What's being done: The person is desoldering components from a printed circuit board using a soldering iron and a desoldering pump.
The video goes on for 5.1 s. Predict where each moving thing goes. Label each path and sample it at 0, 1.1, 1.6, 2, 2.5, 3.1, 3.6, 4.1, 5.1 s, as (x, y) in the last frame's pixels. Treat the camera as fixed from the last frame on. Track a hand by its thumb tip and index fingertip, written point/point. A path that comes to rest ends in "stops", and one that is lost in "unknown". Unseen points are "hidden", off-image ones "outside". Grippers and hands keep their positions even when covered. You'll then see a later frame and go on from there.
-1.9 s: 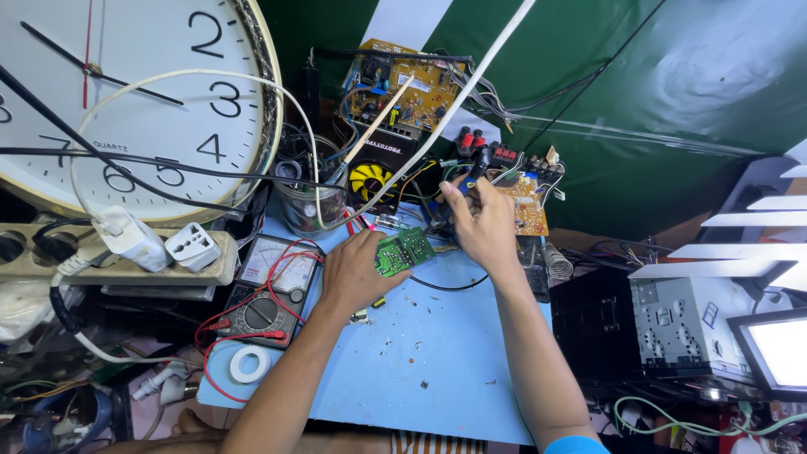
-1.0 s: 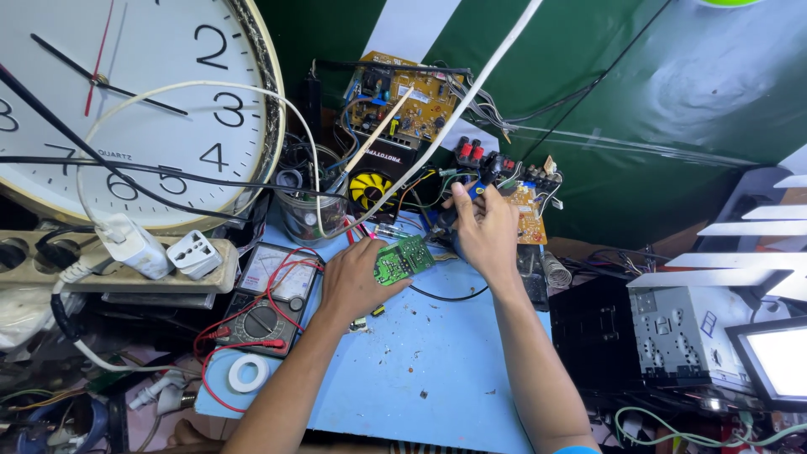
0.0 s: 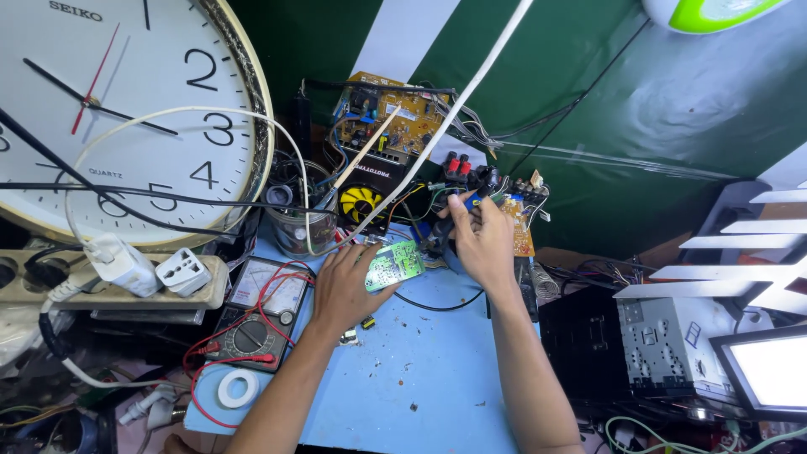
blue and black soldering iron: (473, 201) (461, 202) (464, 203) (457, 205) (464, 203) stops
right hand: (456, 196)/(450, 208) (445, 200)/(442, 211) (447, 197)/(443, 209) (442, 205)/(442, 216) (448, 199)/(445, 213) (449, 201)/(447, 215) (447, 203)/(444, 218) (440, 205)/(439, 221) (451, 199)/(447, 215)

